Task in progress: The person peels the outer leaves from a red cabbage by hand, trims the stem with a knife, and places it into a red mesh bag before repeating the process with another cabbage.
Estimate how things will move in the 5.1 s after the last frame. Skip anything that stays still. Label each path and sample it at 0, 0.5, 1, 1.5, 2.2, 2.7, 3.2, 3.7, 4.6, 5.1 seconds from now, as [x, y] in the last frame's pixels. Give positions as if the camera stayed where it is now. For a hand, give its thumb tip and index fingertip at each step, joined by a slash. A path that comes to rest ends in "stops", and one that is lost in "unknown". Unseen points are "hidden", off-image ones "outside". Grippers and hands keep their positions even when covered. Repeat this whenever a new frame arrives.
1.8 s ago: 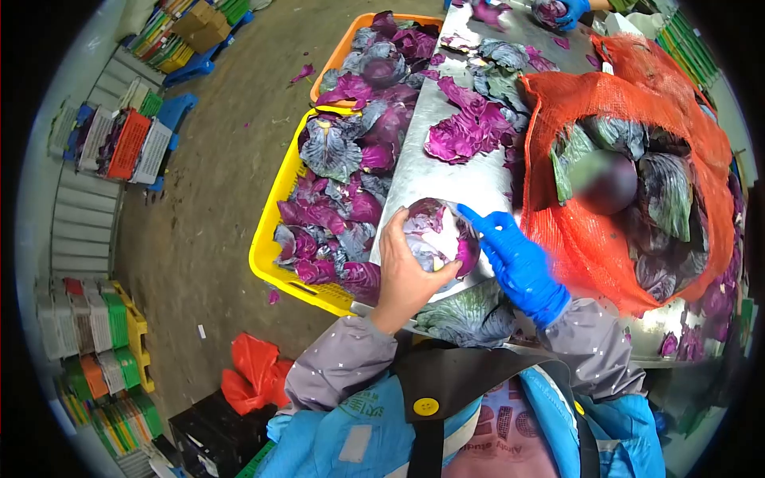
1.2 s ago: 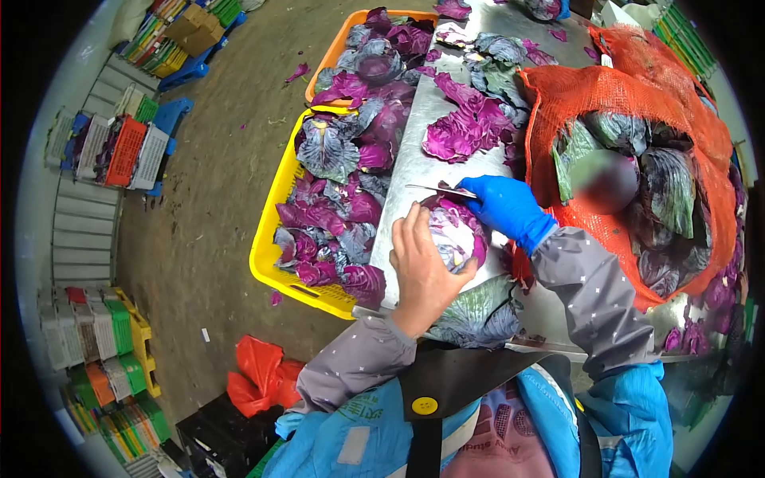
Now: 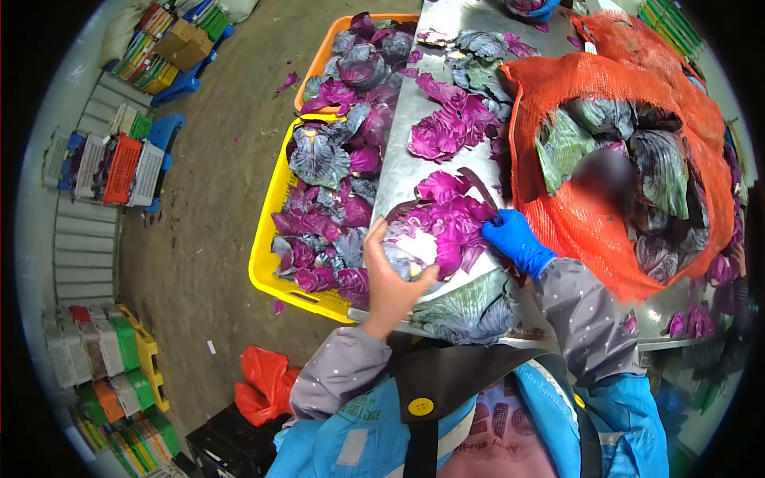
red cabbage: [412, 247] [409, 237] [416, 219] [419, 212] [417, 227] [427, 219] [430, 208] [433, 213] [436, 214] [427, 224]
curved knife: [482, 194] [497, 232] [432, 202] [423, 178] [476, 181] [452, 176] [425, 172] [446, 158] [436, 177] [453, 143]
left hand: [428, 265]/[381, 223] [404, 250]/[384, 204] [406, 215]/[386, 189] [451, 236]/[394, 178] [425, 256]/[376, 201] [447, 245]/[396, 189] [455, 234]/[409, 180] [450, 237]/[406, 182] [459, 233]/[411, 180] [448, 254]/[398, 204]
right hand: [479, 227]/[481, 230] [486, 261]/[489, 256] [464, 232]/[443, 197] [452, 206]/[433, 169] [471, 215]/[478, 195] [491, 223]/[478, 183] [462, 207]/[434, 171] [474, 197]/[451, 157] [449, 181]/[428, 155] [456, 165]/[466, 157]

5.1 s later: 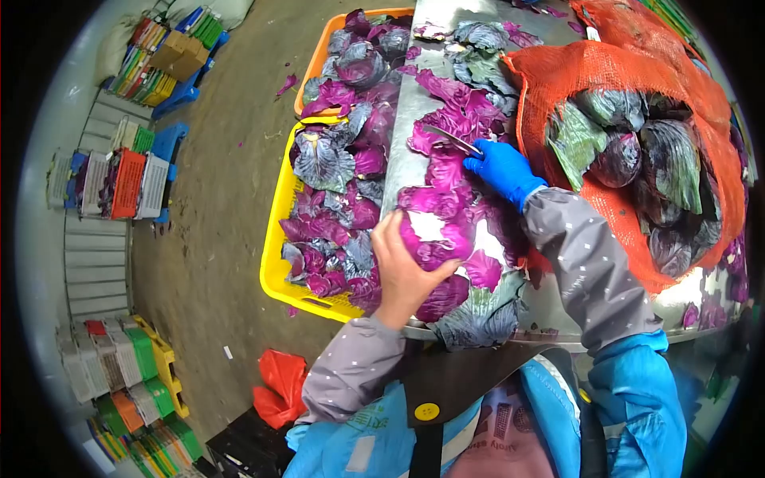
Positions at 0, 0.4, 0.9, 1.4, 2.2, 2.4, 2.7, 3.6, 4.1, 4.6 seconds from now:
curved knife: [458, 142] [454, 184] [490, 195] [483, 196] [455, 189] [457, 186] [459, 187] [467, 211] [486, 186] [461, 178]
right hand: [462, 166]/[472, 156] [456, 216]/[455, 195] [472, 220]/[475, 194] [469, 220]/[474, 195] [459, 232]/[461, 192] [459, 234]/[461, 195] [464, 238]/[463, 195] [467, 228]/[465, 202] [478, 229]/[485, 201] [469, 227]/[461, 188]

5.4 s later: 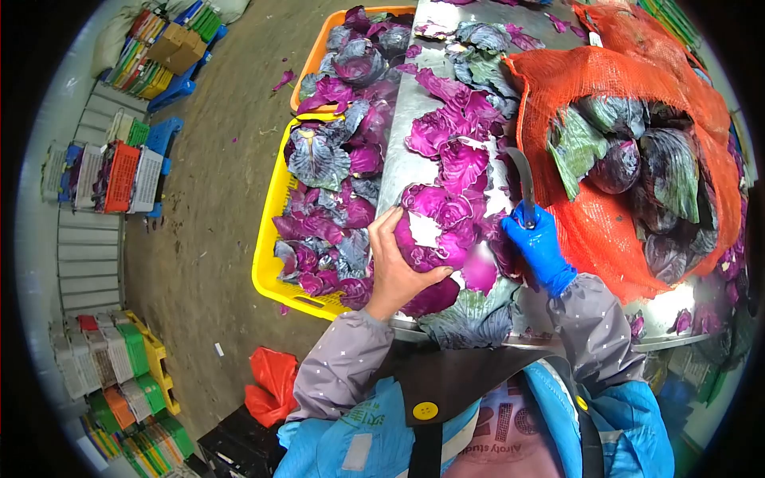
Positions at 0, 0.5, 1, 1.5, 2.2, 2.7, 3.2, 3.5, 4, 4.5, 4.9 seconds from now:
red cabbage: [434, 233] [440, 228] [446, 223] [444, 227] [446, 224] [445, 221] [430, 214] [435, 214] [432, 213] [424, 210] [419, 206]
curved knife: [525, 182] [493, 241] [488, 232] [547, 191] [511, 168] [499, 232] [491, 194] [485, 168] [484, 211] [460, 191] [506, 148]
right hand: [499, 222]/[510, 226] [506, 266]/[505, 255] [509, 253]/[511, 247] [536, 223]/[529, 222] [508, 198]/[507, 188] [511, 253]/[513, 238] [522, 196]/[517, 194] [482, 202]/[482, 183] [504, 229]/[501, 214] [483, 209]/[472, 188] [491, 181]/[491, 167]

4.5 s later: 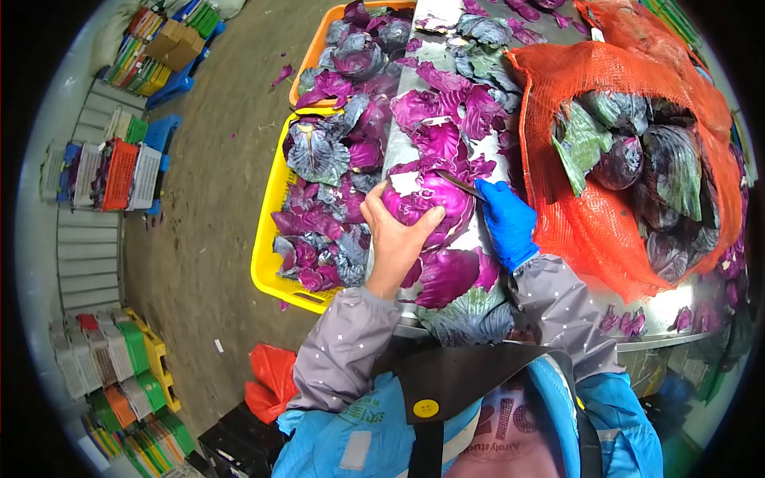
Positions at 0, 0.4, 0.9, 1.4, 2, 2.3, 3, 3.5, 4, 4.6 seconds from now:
red cabbage: [426, 204] [420, 200] [440, 209] [431, 218] [447, 219] [463, 229] [467, 231] [473, 232] [483, 233] [460, 256]
curved knife: [461, 185] [508, 142] [478, 155] [491, 159] [523, 171] [519, 185] [473, 178] [480, 136] [465, 150] [479, 190]
left hand: [442, 212]/[385, 184] [430, 205]/[378, 186] [458, 231]/[399, 193] [442, 253]/[385, 206] [459, 241]/[401, 198] [470, 261]/[428, 199] [467, 264]/[437, 193] [467, 272]/[445, 200] [474, 272]/[453, 193] [469, 294]/[429, 244]
right hand: [485, 204]/[474, 183] [493, 175]/[493, 161] [466, 189]/[473, 175] [471, 194]/[476, 175] [496, 215]/[500, 193] [501, 213]/[511, 166] [483, 187]/[481, 170] [481, 176]/[479, 160] [468, 184]/[464, 183] [482, 227]/[475, 200]

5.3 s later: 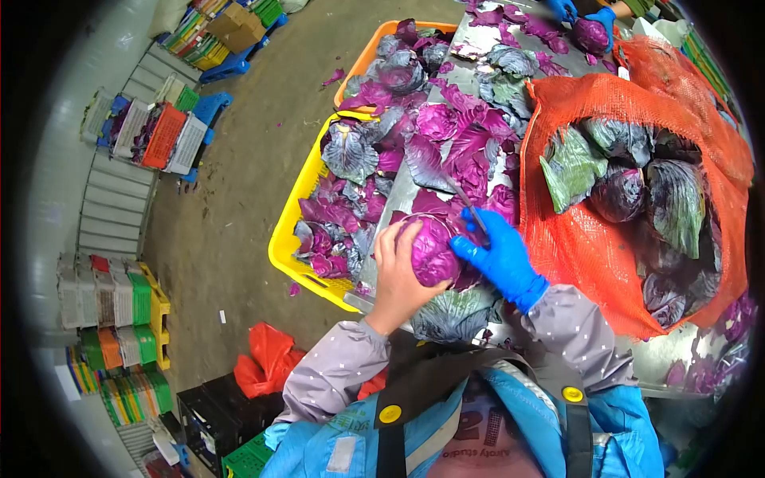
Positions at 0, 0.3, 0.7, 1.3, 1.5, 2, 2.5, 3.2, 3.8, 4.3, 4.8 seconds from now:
red cabbage: [430, 250] [431, 251] [401, 245] [424, 244] [442, 249] [437, 250] [425, 277] [404, 277] [630, 294] [694, 371] hidden
curved knife: [467, 203] [465, 215] [474, 157] [494, 210] [516, 170] [474, 227] [490, 206] [521, 194] [641, 350] [662, 400] [722, 223]
large green cabbage leaf: [454, 314] [454, 314] [454, 314] [454, 314] [454, 314] [454, 314] [454, 314] [454, 314] [454, 314] [441, 304] [395, 263]
pile of purple cabbage leaves: [460, 143] [460, 143] [460, 143] [460, 143] [460, 143] [460, 143] [460, 143] [460, 143] [460, 143] [452, 182] [435, 105]
left hand: [446, 279]/[420, 224] [447, 279]/[418, 225] [407, 254]/[370, 213] [417, 242]/[388, 216] [414, 238]/[416, 224] [426, 257]/[404, 218] [379, 283]/[401, 230] [394, 255]/[425, 227] [567, 346]/[575, 268] [479, 297]/[500, 274] [537, 175]/[546, 143]
right hand: [455, 242]/[466, 214] [458, 235]/[462, 226] [464, 195]/[473, 166] [484, 225]/[481, 206] [506, 208]/[508, 180] [472, 257]/[475, 229] [483, 253]/[483, 202] [508, 228]/[510, 192] [628, 292]/[622, 264] [681, 397]/[679, 377] [710, 234]/[712, 218]

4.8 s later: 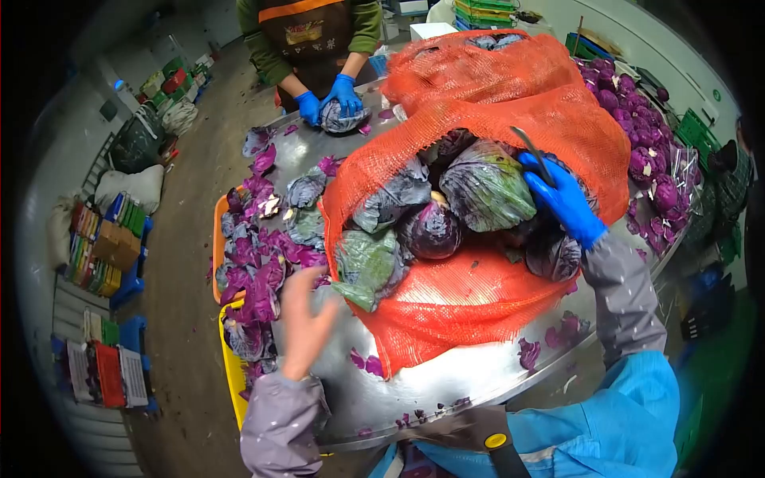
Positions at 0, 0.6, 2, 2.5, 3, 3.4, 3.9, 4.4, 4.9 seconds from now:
curved knife: [534, 155] hidden [330, 378] [330, 351] [275, 332] [301, 359] [295, 313] [288, 378] [291, 332]
red cabbage with green outer leaves: [486, 185] [487, 245] [326, 392] [330, 385] [320, 393] [307, 401] [313, 399] [315, 395] [316, 387]
large green cabbage leaf: [332, 400] [295, 390] stops
blue-grey cabbage leaf: hidden hidden hidden hidden [314, 425] [207, 416] hidden hidden hidden
purple-grey cabbage leaf: hidden hidden hidden hidden [278, 361] [278, 361] [278, 310] [266, 319] [266, 319]
left hand: [332, 302]/[324, 273] [440, 227]/[478, 223] [321, 409]/[281, 382] [343, 404]/[295, 378] [324, 432]/[283, 412] [214, 432]/[215, 418] [327, 417]/[275, 399] [333, 401]/[281, 386] [331, 409]/[286, 382]
right hand: [526, 183]/[524, 163] [500, 258]/[520, 213] [361, 372]/[350, 363] [354, 360]/[355, 355] [299, 336]/[297, 327] [319, 368]/[308, 341] [305, 317]/[301, 306] [314, 380]/[288, 367] [311, 342]/[306, 332]

